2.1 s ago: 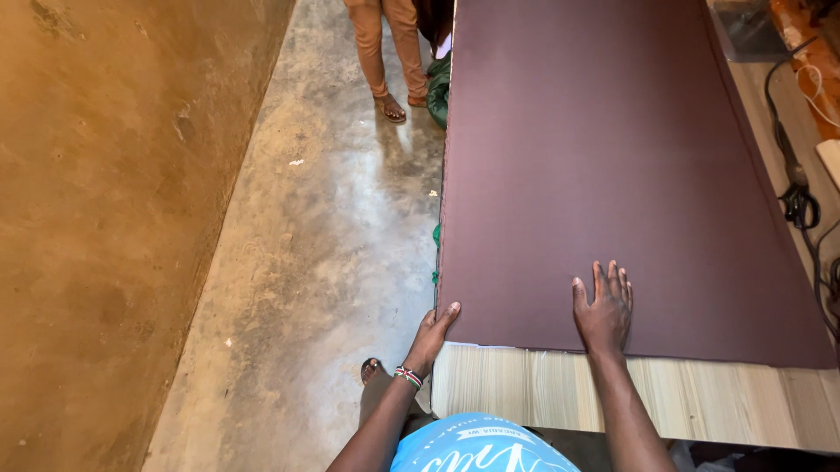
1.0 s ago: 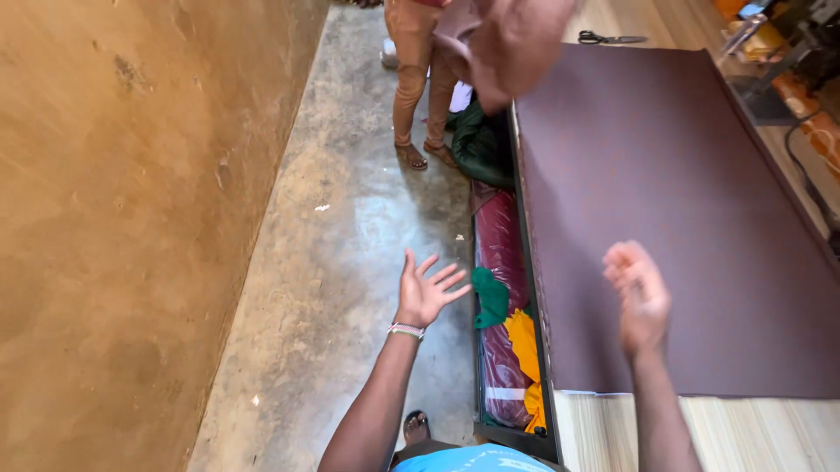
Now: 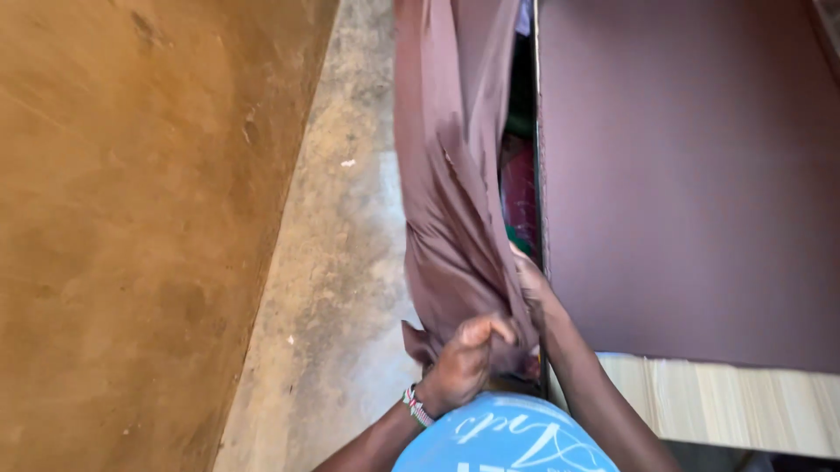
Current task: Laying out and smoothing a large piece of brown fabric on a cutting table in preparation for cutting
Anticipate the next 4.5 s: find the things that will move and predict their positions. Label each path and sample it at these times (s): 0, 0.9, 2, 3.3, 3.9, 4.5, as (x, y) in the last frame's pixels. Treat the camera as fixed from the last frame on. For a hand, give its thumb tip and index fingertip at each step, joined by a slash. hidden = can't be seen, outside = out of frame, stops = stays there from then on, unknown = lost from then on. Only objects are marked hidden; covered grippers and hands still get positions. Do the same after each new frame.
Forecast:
large brown fabric sheet: (455, 184) (496, 171) (462, 175) (463, 124) (452, 138) (434, 150)
left hand: (484, 335)/(512, 345) (468, 267)/(463, 271) (459, 334)/(473, 336) (488, 280)/(486, 272) (457, 275)/(454, 295) (444, 305)/(445, 319)
right hand: (506, 245)/(489, 247) (556, 248)/(551, 238) (495, 337)/(492, 346) (488, 287)/(494, 289) (462, 306)/(469, 308) (452, 328)/(450, 324)

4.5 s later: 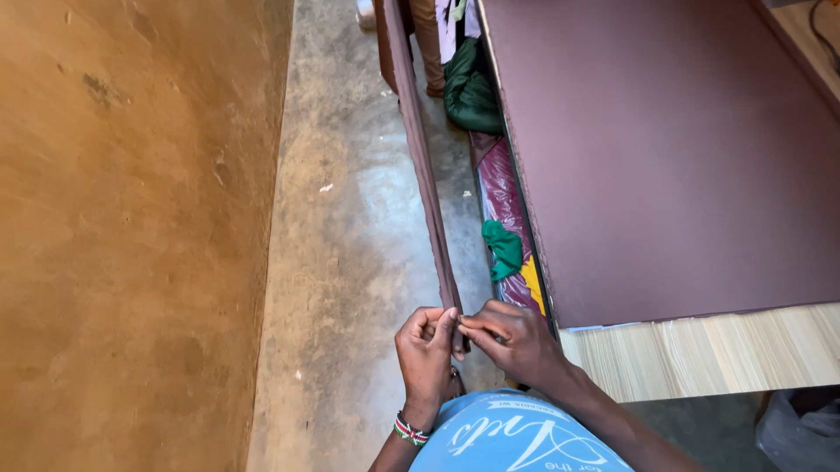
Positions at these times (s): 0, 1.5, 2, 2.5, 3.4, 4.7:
large brown fabric sheet: (417, 157) (423, 182) (229, 192) (362, 155) (641, 102) (667, 145)
left hand: (453, 309)/(457, 323) (425, 397)/(423, 417) unknown
right hand: (466, 330)/(462, 327) (487, 280)/(468, 274) (450, 315)/(433, 310) (567, 312)/(565, 306) outside outside

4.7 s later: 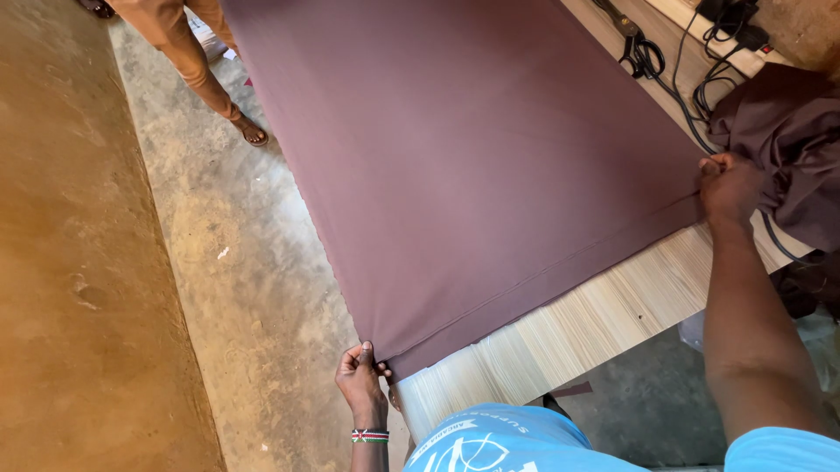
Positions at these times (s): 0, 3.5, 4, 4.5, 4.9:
large brown fabric sheet: (453, 138) (475, 127) (494, 121) (487, 123) (477, 130)
left hand: (367, 344)/(367, 350) (387, 353)/(374, 355) (441, 299)/(406, 277) stops

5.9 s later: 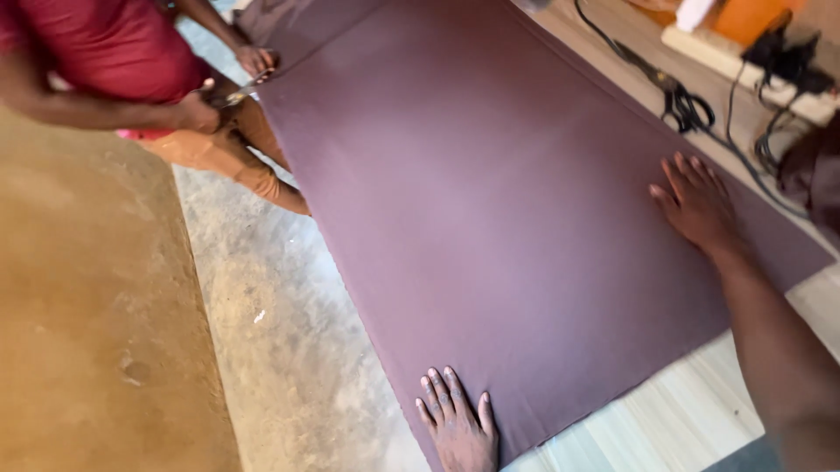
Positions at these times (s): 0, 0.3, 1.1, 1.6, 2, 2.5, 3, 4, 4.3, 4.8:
left hand: (486, 395)/(447, 369) (488, 395)/(449, 372) (442, 404)/(424, 386) (435, 425)/(418, 409) (431, 431)/(422, 411) (435, 425)/(428, 407) stops
right hand: (658, 192)/(669, 163) (732, 249)/(749, 219) (575, 451)/(613, 422) (579, 461)/(618, 432) stops

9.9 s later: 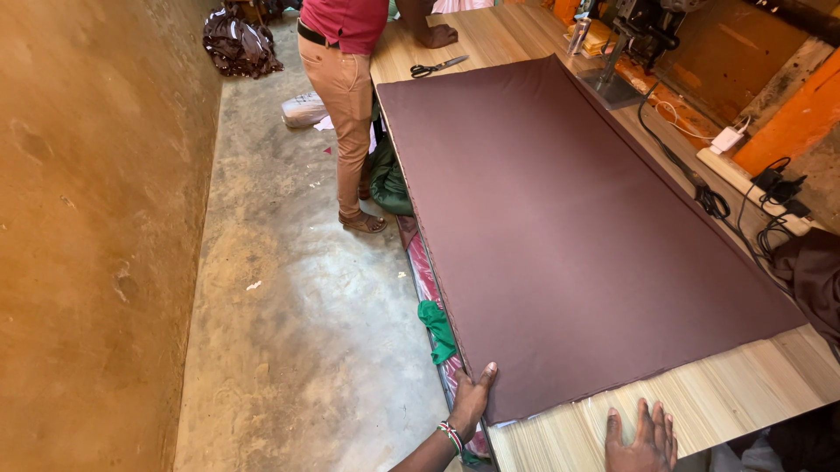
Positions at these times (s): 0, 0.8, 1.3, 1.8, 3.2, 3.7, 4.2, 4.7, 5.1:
left hand: (492, 363)/(477, 368) (492, 363)/(477, 367) (493, 362)/(477, 366) (494, 363)/(477, 368) (496, 362)/(481, 368) (497, 364)/(481, 370) (500, 369)/(488, 361) (454, 376)/(453, 389) (426, 408)/(432, 421)
right hand: (616, 411)/(646, 401) (616, 411)/(646, 401) (616, 412)/(647, 400) (617, 414)/(649, 401) (618, 414)/(651, 401) (613, 414)/(652, 400) (513, 429)/(526, 440) (496, 464)/(504, 462) outside/(507, 468)

